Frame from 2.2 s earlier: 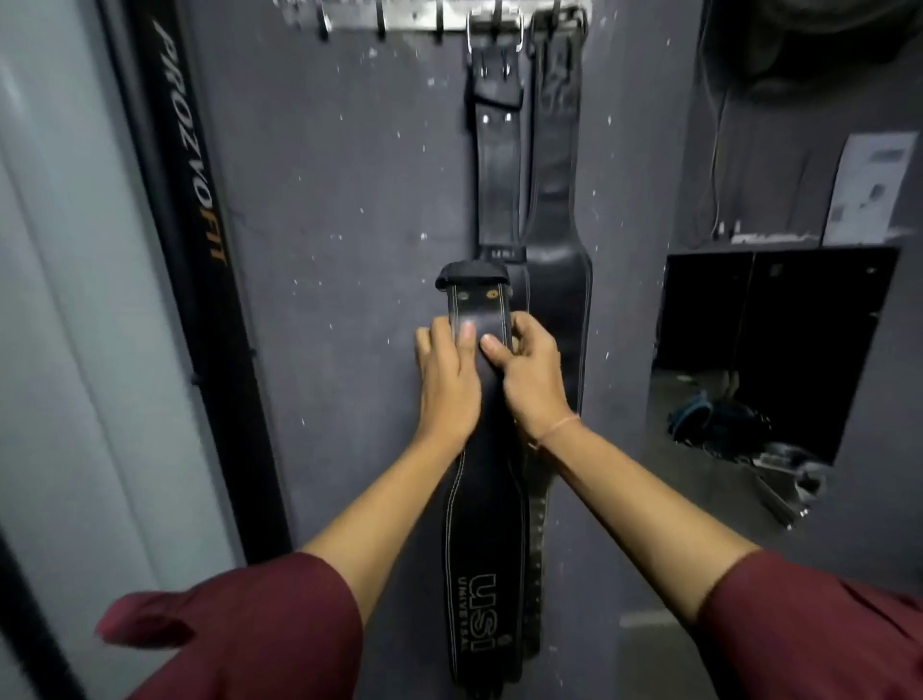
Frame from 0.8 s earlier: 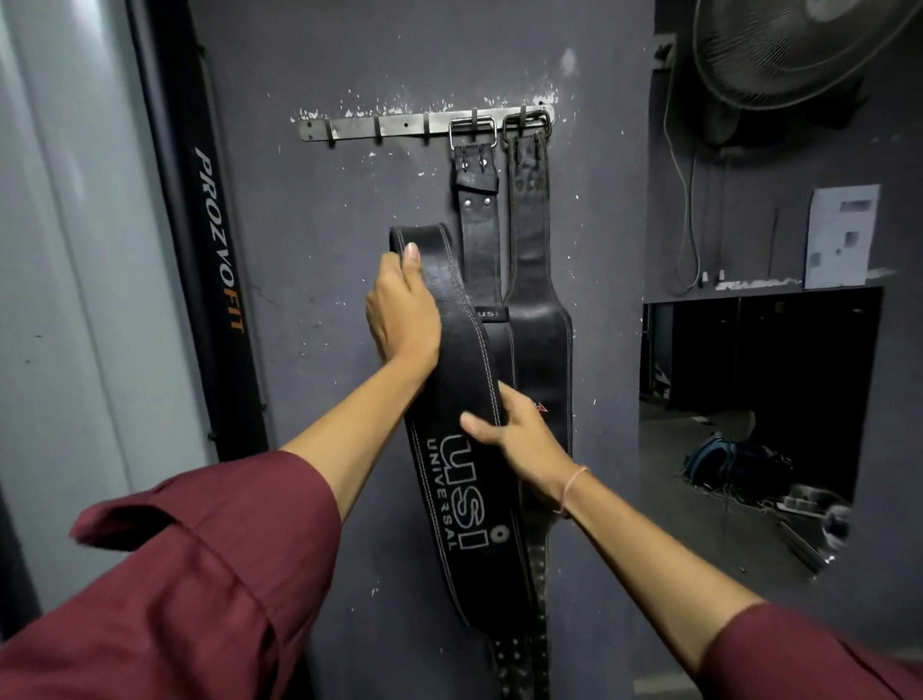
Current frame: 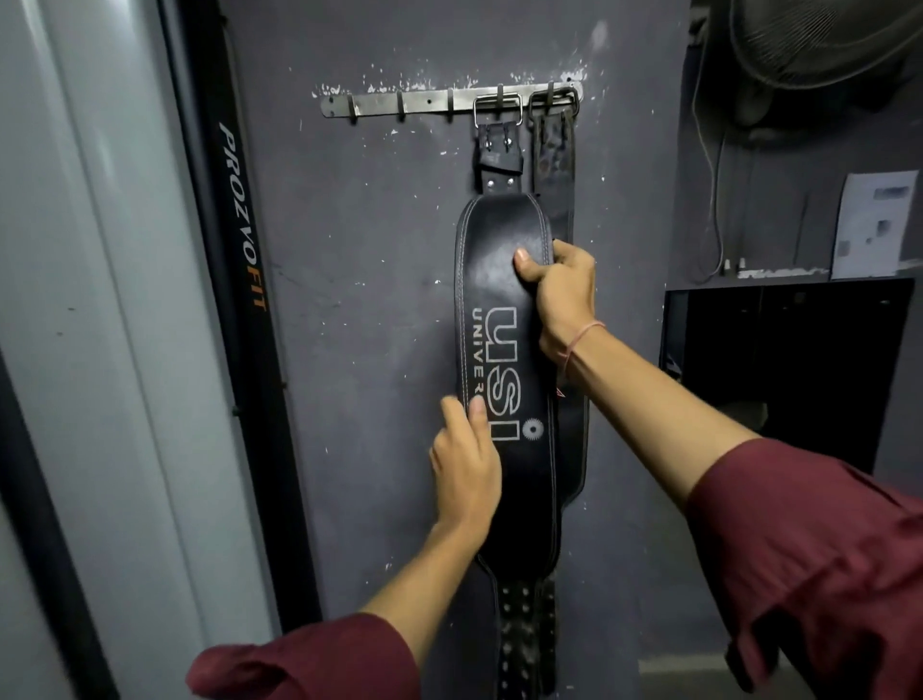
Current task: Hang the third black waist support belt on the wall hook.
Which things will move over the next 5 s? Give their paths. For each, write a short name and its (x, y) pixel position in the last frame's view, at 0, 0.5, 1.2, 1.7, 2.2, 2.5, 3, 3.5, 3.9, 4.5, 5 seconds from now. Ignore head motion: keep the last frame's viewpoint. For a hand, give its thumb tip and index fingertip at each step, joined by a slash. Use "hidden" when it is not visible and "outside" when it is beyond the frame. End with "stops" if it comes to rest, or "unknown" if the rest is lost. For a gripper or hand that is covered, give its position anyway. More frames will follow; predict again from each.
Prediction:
black leather USI belt: (509, 382) (528, 385) (510, 457) (494, 472) (523, 517) (511, 531) (517, 531) (533, 537) (496, 540) (465, 544) (458, 498)
left hand: (480, 402)/(472, 422) (493, 386)/(488, 416) (499, 254)/(495, 280) (481, 281)/(473, 318) (490, 308)/(493, 310) (515, 327)/(510, 325) (433, 252)/(455, 293) (492, 282)/(486, 268) (493, 301)/(484, 273) (455, 315)/(441, 274) (421, 264)/(431, 265)
right hand: (513, 264)/(509, 261) (539, 261)/(537, 261) (514, 387)/(510, 368) (501, 369)/(501, 343) (518, 358)/(509, 362) (518, 257)/(498, 280) (488, 371)/(485, 352) (551, 248)/(538, 275) (541, 256)/(550, 265) (502, 284)/(488, 282) (476, 231)/(463, 253)

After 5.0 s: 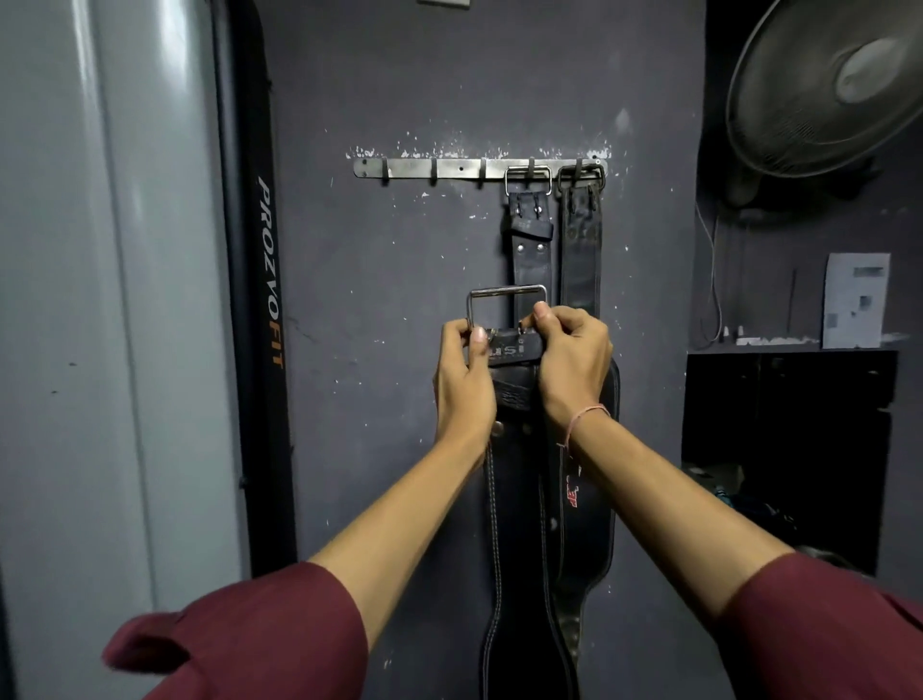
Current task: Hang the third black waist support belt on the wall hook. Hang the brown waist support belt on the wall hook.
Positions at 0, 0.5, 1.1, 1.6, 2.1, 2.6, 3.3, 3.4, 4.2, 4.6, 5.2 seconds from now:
black leather USI belt: (525, 606) (506, 409) (486, 338) (496, 353) (509, 369) (543, 272) stops
left hand: (477, 332)/(486, 333) (470, 244)/(485, 259) (460, 163)/(470, 178) (461, 192)/(461, 210) (474, 305)/(465, 323) (442, 438)/(446, 446) outside outside outside outside outside
right hand: (538, 301)/(524, 323) (535, 240)/(522, 276) (509, 164)/(513, 184) (508, 200)/(500, 206) (490, 346)/(495, 311) (482, 449)/(485, 422) outside outside outside outside outside

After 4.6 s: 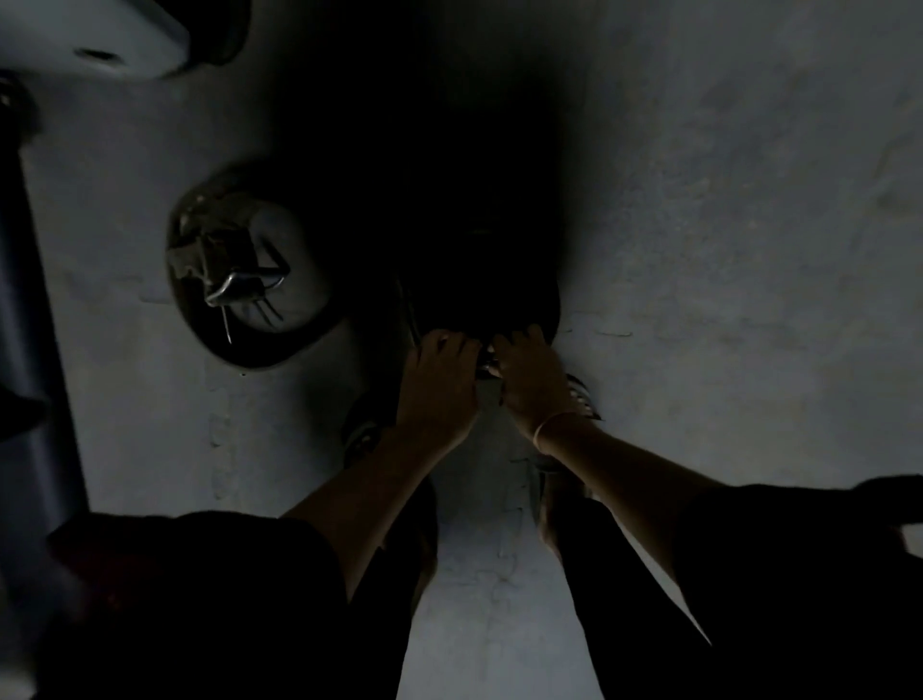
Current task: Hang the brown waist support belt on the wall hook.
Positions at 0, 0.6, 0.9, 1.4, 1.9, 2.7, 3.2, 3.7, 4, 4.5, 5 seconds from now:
brown suede belt: (480, 303) (583, 381) hidden hidden hidden hidden hidden hidden hidden hidden hidden
left hand: (466, 369)/(476, 339) (583, 286)/(549, 298) unknown
right hand: (499, 363)/(496, 346) (600, 276)/(589, 263) unknown

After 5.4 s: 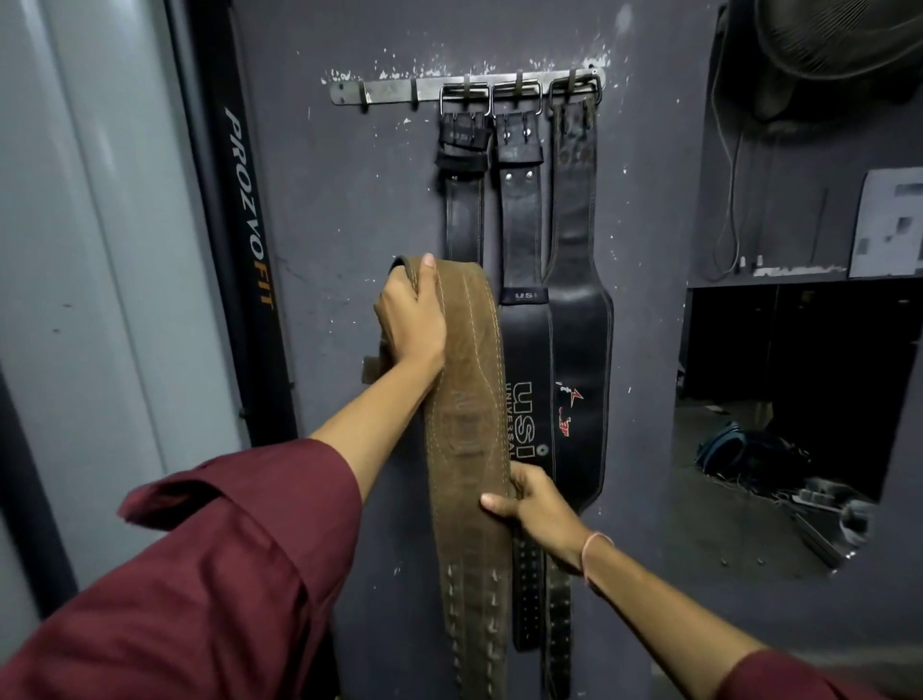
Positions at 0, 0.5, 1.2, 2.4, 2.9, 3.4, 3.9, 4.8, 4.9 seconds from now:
brown suede belt: (469, 426) (497, 437) (516, 460) (517, 487) (500, 499) (463, 474) (466, 400) (421, 281) (424, 285)
left hand: (423, 256)/(427, 294) (471, 308)/(463, 338) (476, 250)/(510, 301) (449, 328)/(439, 319) (452, 355)/(451, 331) (379, 254)/(408, 274) (349, 202)/(375, 214) (377, 89)/(393, 104) (377, 94)/(392, 108)
right hand: (483, 493)/(476, 481) (495, 269)/(483, 283) (525, 304)/(516, 299) (521, 389)/(526, 372) (519, 283)/(488, 312) (488, 257)/(477, 270) (443, 195)/(438, 195) (447, 94)/(447, 100) (450, 97)/(447, 99)

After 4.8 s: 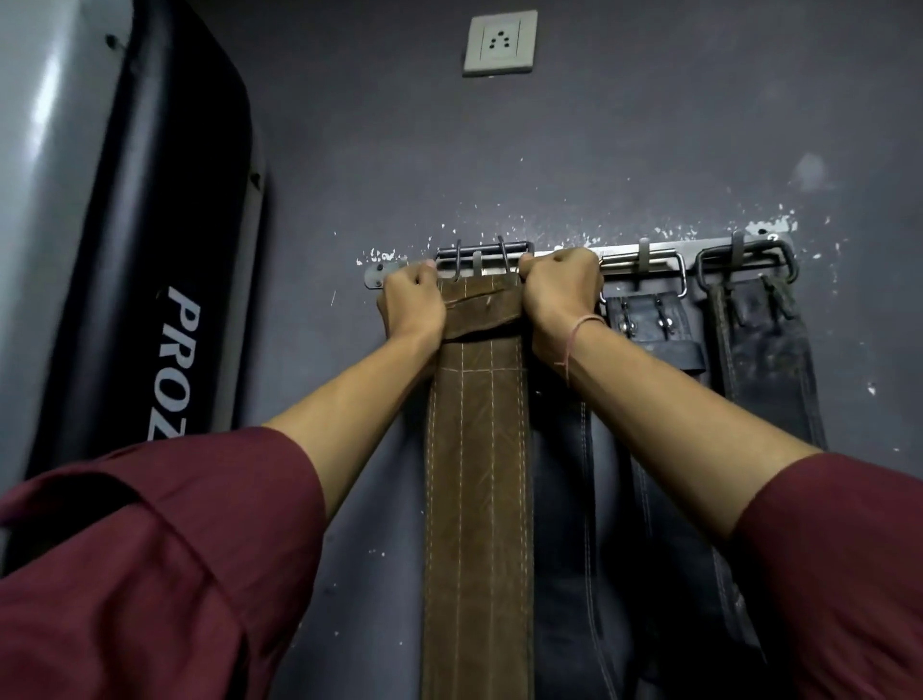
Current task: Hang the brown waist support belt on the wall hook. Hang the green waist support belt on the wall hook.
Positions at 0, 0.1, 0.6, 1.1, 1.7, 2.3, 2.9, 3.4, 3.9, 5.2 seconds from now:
brown suede belt: (479, 505) (480, 511) (356, 639) hidden hidden hidden hidden hidden hidden hidden
left hand: (424, 264)/(444, 282) (424, 270)/(443, 288) (421, 299)/(441, 335) (383, 550)/(390, 562) outside unknown
right hand: (527, 269)/(527, 276) (530, 272)/(527, 274) (492, 292)/(520, 287) (494, 584)/(498, 545) outside unknown

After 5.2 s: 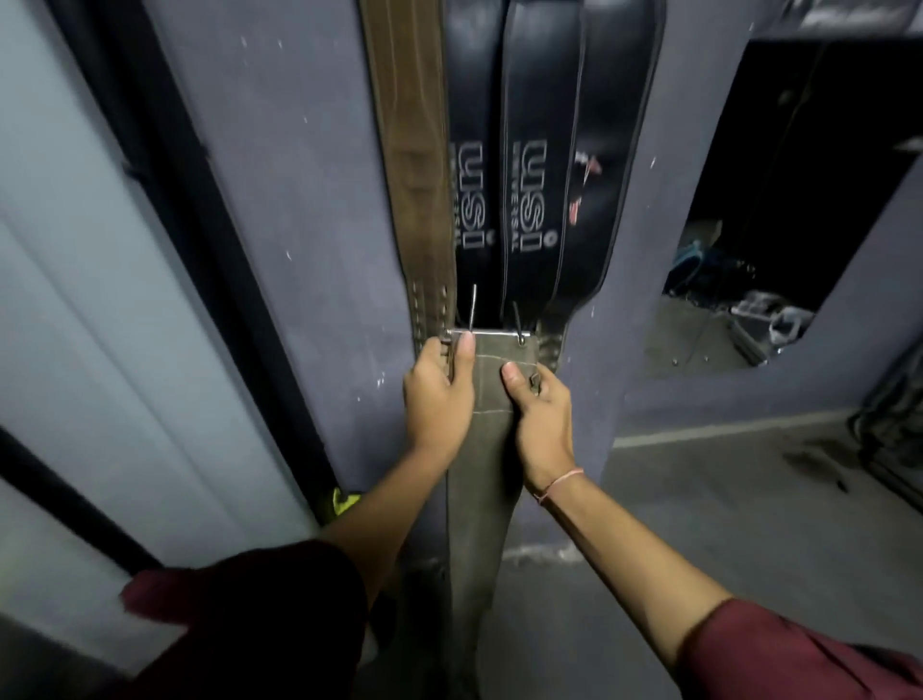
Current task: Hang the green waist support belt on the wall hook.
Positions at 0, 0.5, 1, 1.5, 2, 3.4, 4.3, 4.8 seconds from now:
olive green suede belt: (480, 505) (535, 306) (558, 167) (542, 175) (528, 195) (560, 194) (550, 244) (497, 252)
left hand: (466, 336)/(463, 372) outside/(475, 30) outside/(506, 54) outside outside (509, 20)/(522, 124) (517, 54)/outside outside
right hand: (507, 368)/(494, 370) (529, 69)/(530, 44) outside outside (532, 77)/(530, 53) outside outside outside

